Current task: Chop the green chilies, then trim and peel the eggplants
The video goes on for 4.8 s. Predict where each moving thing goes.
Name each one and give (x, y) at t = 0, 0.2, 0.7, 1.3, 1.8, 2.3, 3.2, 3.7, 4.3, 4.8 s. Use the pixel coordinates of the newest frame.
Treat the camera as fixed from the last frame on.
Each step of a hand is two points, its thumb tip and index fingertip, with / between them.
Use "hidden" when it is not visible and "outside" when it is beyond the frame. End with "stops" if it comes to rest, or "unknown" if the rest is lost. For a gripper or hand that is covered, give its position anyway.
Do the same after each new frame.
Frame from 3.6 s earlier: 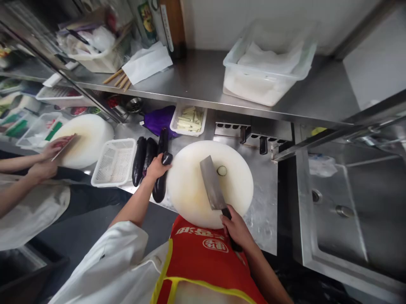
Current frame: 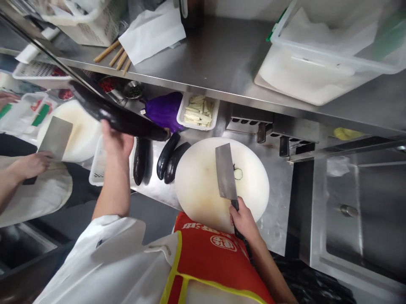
cleaver with black handle: (226, 175) (227, 175) (225, 172) (214, 177) (205, 179) (212, 169) (211, 168) (216, 170) (211, 168) (212, 169)
long dark eggplant: (121, 117) (140, 141) (182, 176) (182, 179) (182, 189) (191, 194) (181, 178) (169, 161) (158, 144) (158, 144)
large eggplant: (140, 160) (140, 160) (140, 160) (140, 160) (140, 160) (140, 160) (140, 160) (140, 160) (132, 154) (133, 155)
left hand: (107, 117)/(116, 113) (111, 137)/(120, 134) (161, 173)/(165, 167) (163, 179)/(166, 170) (181, 193)/(175, 181) (192, 202)/(182, 186) (166, 173)/(162, 171) unknown
right hand: (229, 204)/(232, 205) (228, 204)/(231, 205) (230, 210)/(229, 208) (224, 212)/(220, 199) (221, 224)/(217, 203) (222, 213)/(221, 193) (218, 201)/(219, 202) stops

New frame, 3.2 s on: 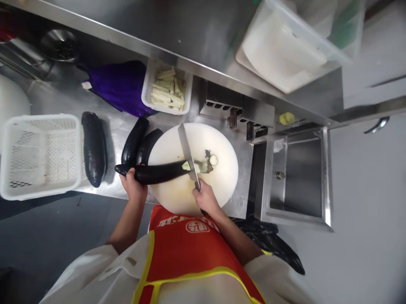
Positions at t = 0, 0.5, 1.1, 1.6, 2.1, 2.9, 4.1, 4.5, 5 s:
cleaver with black handle: (189, 159) (194, 161) (189, 159) (190, 160) (195, 161) (201, 143) (199, 151) (190, 167) (206, 171)
long dark eggplant: (155, 173) (139, 155) (120, 135) stops
large eggplant: (94, 149) (94, 149) (84, 151) (86, 151) (128, 144) (157, 172) (154, 174) (135, 177) (135, 146)
right hand: (198, 192)/(199, 192) (197, 191)/(200, 193) (196, 192)/(199, 195) (195, 193)/(198, 194) (199, 193)/(201, 193) (206, 185)/(208, 186) (205, 192)/(208, 194) (198, 200)/(200, 203) (210, 213)/(208, 210)

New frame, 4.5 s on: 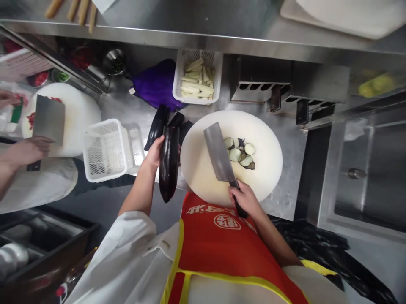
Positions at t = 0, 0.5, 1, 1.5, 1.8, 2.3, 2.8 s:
cleaver with black handle: (219, 155) (238, 159) (270, 157) (299, 171) (279, 178) (244, 166) (241, 169)
large eggplant: (169, 163) (168, 138) (165, 145) stops
left hand: (165, 135)/(178, 139) (179, 124)/(170, 118) (206, 137)/(201, 132) (232, 156)/(228, 157) (244, 145)/(237, 134) (244, 140)/(247, 138) (249, 142)/(255, 142)
right hand: (229, 189)/(231, 192) (243, 202)/(241, 200) (260, 208)/(260, 199) (289, 215)/(286, 210) (276, 211)/(275, 206) (234, 198)/(235, 191) (226, 197)/(227, 190)

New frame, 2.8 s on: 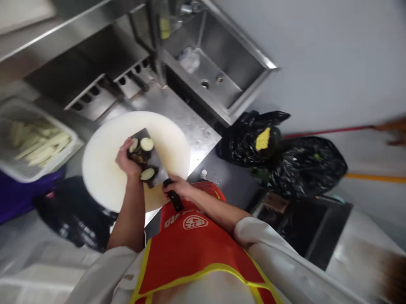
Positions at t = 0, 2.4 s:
cleaver with black handle: (152, 162) (230, 132)
left hand: (130, 143)/(140, 135) (209, 199)/(207, 201)
right hand: (165, 191)/(165, 184) (246, 158)/(241, 154)

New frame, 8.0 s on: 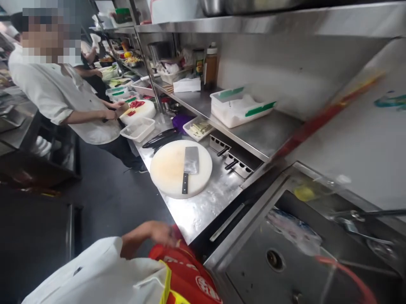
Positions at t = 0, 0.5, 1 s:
large eggplant: (159, 138) (163, 130) (157, 151)
pink vegetable peeler: hidden (182, 216) (175, 190)
left hand: (177, 249)/(171, 253) (162, 142)/(160, 137) (162, 159)/(167, 164)

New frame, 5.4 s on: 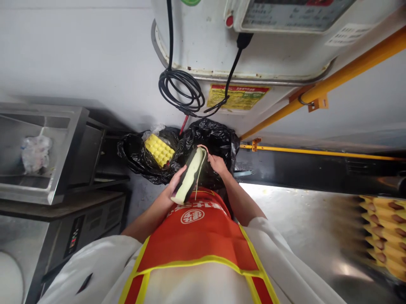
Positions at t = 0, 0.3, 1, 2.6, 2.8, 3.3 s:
large eggplant: (190, 175) (186, 172) (187, 163) (187, 176) stops
pink vegetable peeler: (205, 151) (203, 157) (195, 178) (217, 166) (209, 159) (193, 172)
left hand: (187, 167)/(196, 173) (181, 165)/(193, 168) (183, 154)/(193, 161) (185, 166)/(195, 173) (181, 164)/(191, 172) (182, 165)/(193, 169)

